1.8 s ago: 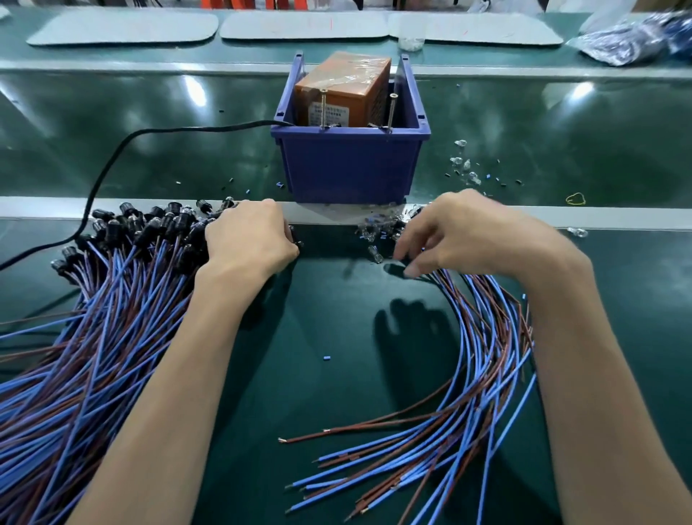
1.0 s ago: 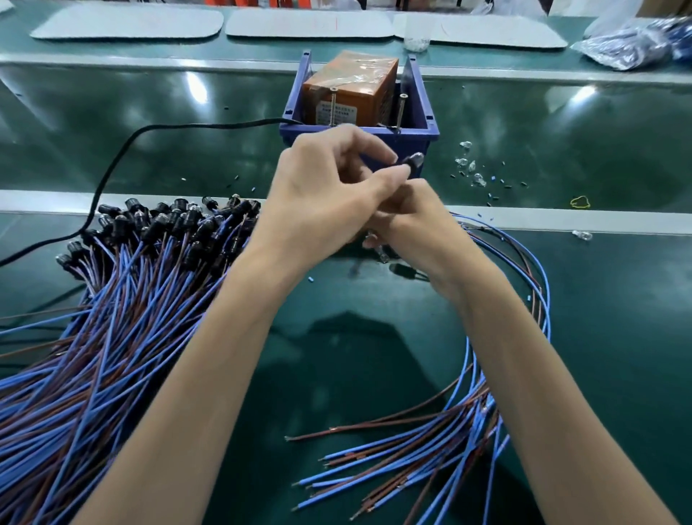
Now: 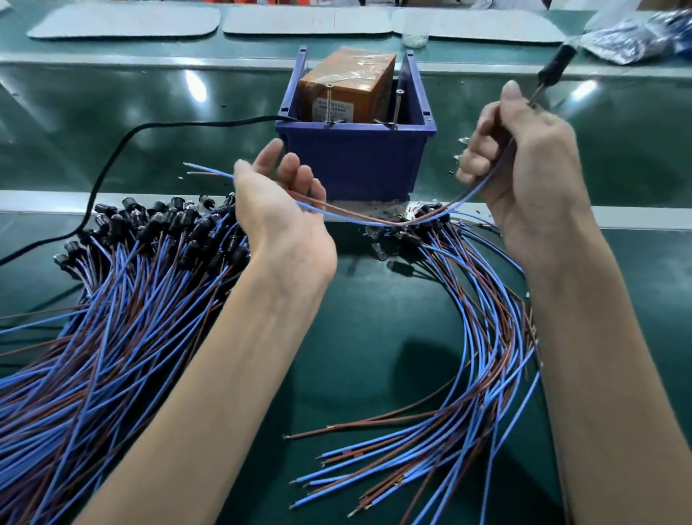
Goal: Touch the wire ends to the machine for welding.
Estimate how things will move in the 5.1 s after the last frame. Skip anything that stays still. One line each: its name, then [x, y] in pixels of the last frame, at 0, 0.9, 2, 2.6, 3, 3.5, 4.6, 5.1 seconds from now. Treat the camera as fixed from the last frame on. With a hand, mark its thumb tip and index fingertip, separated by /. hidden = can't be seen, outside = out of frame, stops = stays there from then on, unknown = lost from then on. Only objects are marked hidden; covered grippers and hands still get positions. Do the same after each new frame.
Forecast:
small lamp with blue and brown wires: [395, 223] [410, 296] [385, 303] [388, 283] [382, 268] [382, 270] [385, 261] [383, 231]
left hand: [250, 161]/[284, 137] [395, 205]/[407, 243] [361, 188]/[372, 221] [346, 168]/[343, 169] [318, 147]/[320, 152] [320, 163]/[328, 141] [332, 161]/[336, 158] [283, 143]/[271, 123]
right hand: [500, 88]/[485, 127] [384, 172]/[387, 182] [388, 168]/[389, 179] [397, 144]/[390, 144] [407, 157]/[390, 141] [416, 157]/[401, 140] [418, 156]/[410, 139] [418, 153]/[411, 130]

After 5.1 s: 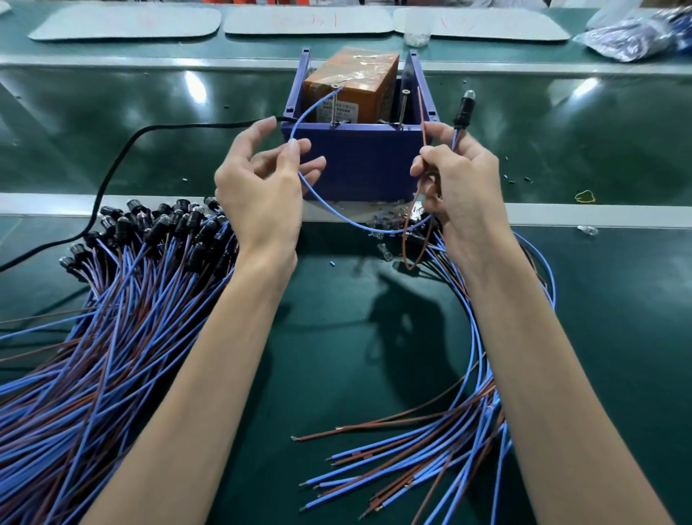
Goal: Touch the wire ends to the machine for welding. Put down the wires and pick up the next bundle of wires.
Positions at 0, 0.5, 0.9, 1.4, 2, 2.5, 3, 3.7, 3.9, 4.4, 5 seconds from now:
small lamp with blue and brown wires: [389, 232] [388, 240] [389, 252] [389, 257] [389, 256] [389, 257] [389, 263] [384, 298] [382, 301] [457, 342] [430, 325]
left hand: [289, 144]/[276, 124] [283, 168]/[292, 142] [302, 172]/[312, 143] [311, 169]/[330, 143] [309, 169]/[338, 145] [312, 168]/[339, 144] [322, 172]/[339, 147] [377, 188]/[380, 169] [376, 196]/[372, 153] [379, 340]/[340, 351] [392, 340]/[376, 337]
right hand: [425, 153]/[418, 130] [425, 151]/[417, 132] [418, 153]/[407, 141] [424, 157]/[406, 143] [427, 161]/[404, 148] [425, 158]/[402, 148] [420, 162]/[400, 152] [391, 153]/[368, 177] [390, 149]/[361, 183] [429, 163]/[410, 199] [405, 199]/[411, 217]

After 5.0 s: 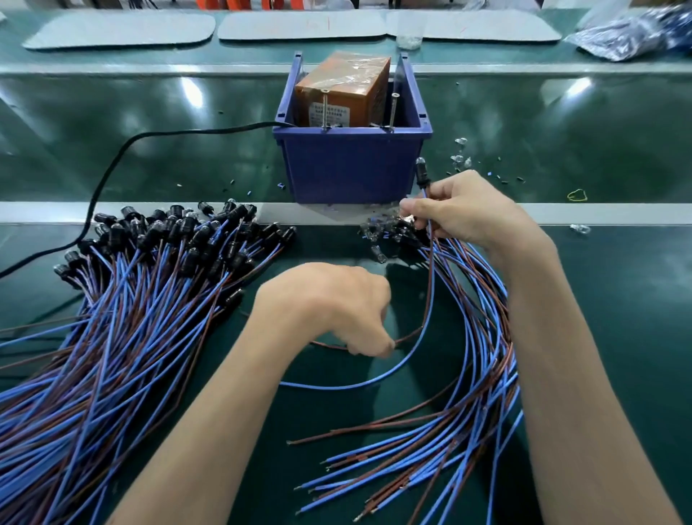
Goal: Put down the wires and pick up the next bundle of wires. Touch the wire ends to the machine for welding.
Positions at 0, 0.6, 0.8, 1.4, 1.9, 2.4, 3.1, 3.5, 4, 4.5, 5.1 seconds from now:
small lamp with blue and brown wires: [424, 325] [457, 354] hidden hidden hidden hidden hidden hidden hidden hidden hidden
small lamp with blue and brown wires: hidden hidden hidden hidden [261, 280] [320, 243] [397, 245] [412, 276] [399, 266] [392, 248] [393, 228]
left hand: [386, 340]/[370, 338] [369, 321]/[342, 320] [285, 274]/[264, 252] [278, 257]/[274, 244] [414, 192]/[417, 176] [389, 166]/[421, 213] [307, 165]/[351, 164] [355, 172]/[394, 170] [313, 178]/[351, 187] [304, 173]/[312, 155] [290, 184]/[295, 153]
right hand: [397, 200]/[403, 218] [410, 262]/[425, 254] [415, 269]/[423, 259] [387, 236]/[409, 244] [384, 232]/[388, 243] [424, 124]/[411, 148] [427, 123]/[427, 150] [378, 194]/[376, 199] [381, 177]/[391, 181] [423, 137]/[424, 126] [436, 163]/[423, 143]

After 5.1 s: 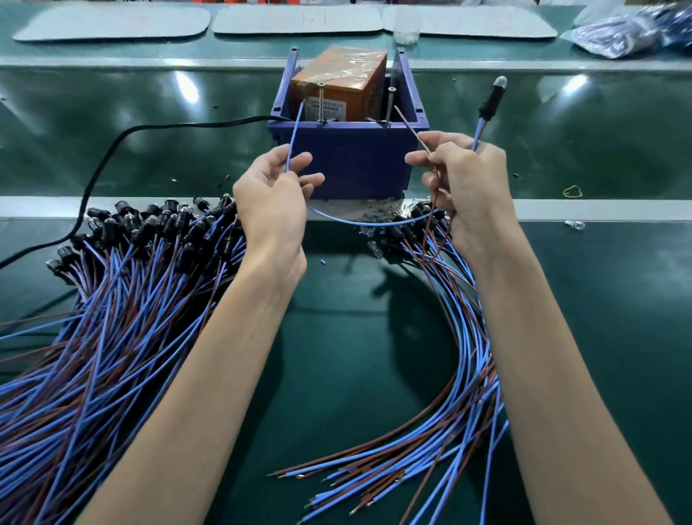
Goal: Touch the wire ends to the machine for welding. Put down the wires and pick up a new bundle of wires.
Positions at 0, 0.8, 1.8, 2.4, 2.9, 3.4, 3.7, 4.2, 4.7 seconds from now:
small lamp with blue and brown wires: [389, 224] [385, 225] [383, 231] [382, 236] [384, 237] [386, 267] [384, 270] [392, 281] [414, 317]
left hand: [285, 180]/[290, 148] [294, 157]/[307, 146] [309, 174]/[325, 169] [311, 175]/[329, 171] [314, 175]/[331, 171] [342, 181]/[356, 179] [341, 183]/[356, 185] [337, 277]/[307, 283] [308, 261]/[295, 237]
right hand: [432, 159]/[419, 139] [419, 155]/[406, 140] [417, 153]/[403, 149] [412, 158]/[401, 154] [413, 158]/[402, 155] [372, 184]/[362, 188] [371, 166]/[350, 192] [442, 131]/[405, 185] [399, 191]/[400, 227]

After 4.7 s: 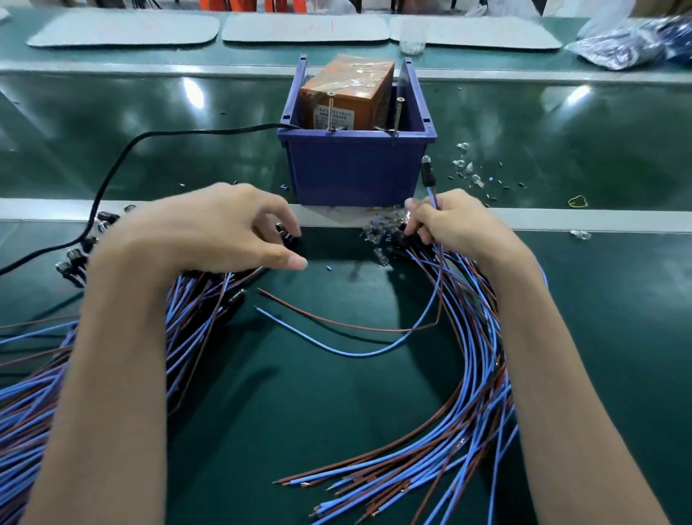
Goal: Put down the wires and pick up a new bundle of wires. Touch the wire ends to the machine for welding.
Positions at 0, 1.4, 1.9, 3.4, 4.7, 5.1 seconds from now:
small lamp with blue and brown wires: [419, 324] [457, 349] [466, 335] hidden hidden hidden
small lamp with blue and brown wires: hidden hidden hidden [299, 249] [354, 159] [379, 151]
left hand: [317, 266]/[304, 243] [434, 384]/[408, 392] [453, 393]/[423, 401] [283, 262]/[278, 259] [331, 145]/[359, 175] [291, 139]/[322, 140]
right hand: [406, 198]/[407, 234] [390, 230]/[402, 226] [394, 228]/[404, 227] [391, 217]/[409, 222] [523, 72]/[478, 117] [558, 88]/[521, 125]

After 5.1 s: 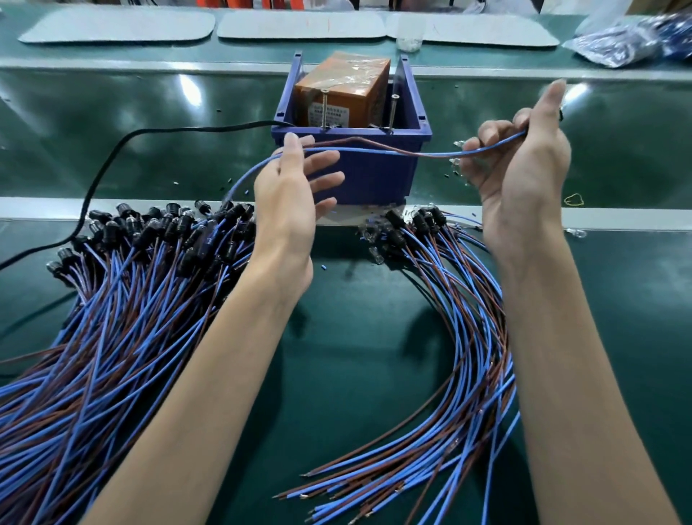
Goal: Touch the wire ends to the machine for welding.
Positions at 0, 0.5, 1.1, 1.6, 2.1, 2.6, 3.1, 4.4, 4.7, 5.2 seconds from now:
small lamp with blue and brown wires: [373, 149] [402, 236] [393, 292] [391, 288] [399, 262] [396, 262] [397, 268] [402, 275] [404, 279] [405, 280]
left hand: [283, 137]/[315, 138] [345, 159]/[368, 175] [405, 213]/[390, 220] [395, 207]/[384, 211] [346, 169]/[330, 147] [330, 183]/[324, 164] [339, 196]/[336, 172] [356, 206]/[357, 185] [359, 209]/[365, 188] [365, 212]/[369, 188]
right hand: [554, 86]/[516, 123] [484, 98]/[480, 119] [377, 176]/[374, 189] [378, 180]/[385, 193] [405, 167]/[401, 154] [412, 164]/[404, 145] [406, 169]/[388, 155] [420, 168]/[400, 161] [426, 167]/[407, 161] [430, 167]/[408, 162]

